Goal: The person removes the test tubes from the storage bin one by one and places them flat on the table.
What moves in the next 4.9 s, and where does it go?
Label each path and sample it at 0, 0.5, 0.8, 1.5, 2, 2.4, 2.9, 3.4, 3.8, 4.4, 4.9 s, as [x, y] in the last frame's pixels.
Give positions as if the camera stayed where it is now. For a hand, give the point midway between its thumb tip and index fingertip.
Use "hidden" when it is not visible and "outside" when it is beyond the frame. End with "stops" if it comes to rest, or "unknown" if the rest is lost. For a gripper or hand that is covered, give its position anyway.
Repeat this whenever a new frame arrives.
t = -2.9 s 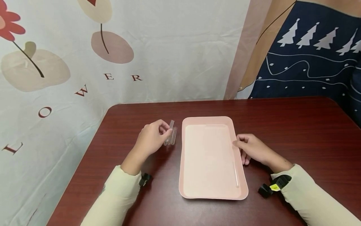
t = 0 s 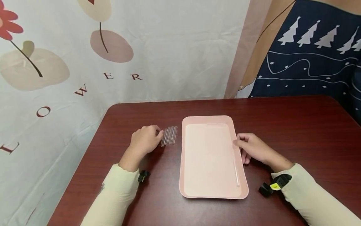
left hand: [157, 132] [165, 132] [173, 136] [202, 156] [215, 164] [223, 171] [226, 176] [227, 175] [228, 174] [227, 175] [225, 173]

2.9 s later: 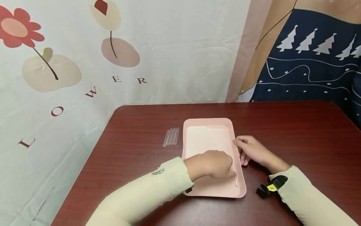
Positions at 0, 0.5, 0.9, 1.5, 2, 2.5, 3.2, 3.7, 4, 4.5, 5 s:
clear glass test tube: [235, 175] [235, 174] [236, 174] [234, 173] [231, 170] [228, 165] [224, 158] [209, 147] [197, 140] [177, 138] [167, 137]
left hand: [224, 175] [225, 175] [226, 174] [226, 174] [223, 173] [219, 171] [217, 160] [203, 150] [193, 144] [171, 140] [162, 140]

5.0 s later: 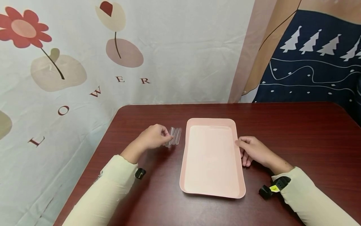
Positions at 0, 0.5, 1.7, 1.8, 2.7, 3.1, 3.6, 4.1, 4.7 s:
left hand: [165, 140] [160, 139] [161, 139] [161, 139] [164, 133] [177, 130] [193, 128] [207, 129] [215, 127]

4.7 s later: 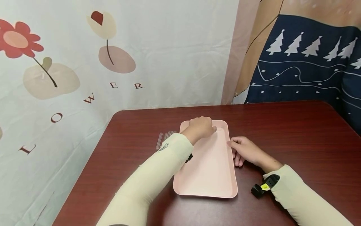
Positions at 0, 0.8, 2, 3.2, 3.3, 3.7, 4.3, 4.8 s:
clear glass test tube: [217, 129] hidden hidden hidden hidden hidden [210, 132] [208, 133]
left hand: [207, 129] [208, 127] [209, 128] [205, 129] [205, 129] [206, 131] [203, 133] [200, 136]

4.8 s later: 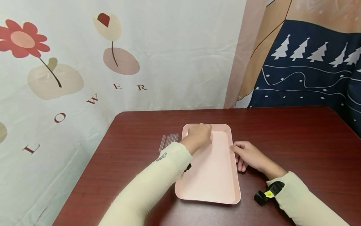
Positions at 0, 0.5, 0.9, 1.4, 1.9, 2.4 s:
clear glass test tube: [211, 136] [210, 137] [208, 133] [195, 128] [183, 125] [162, 133]
left hand: [203, 139] [202, 138] [202, 135] [189, 131] [176, 128] [157, 134]

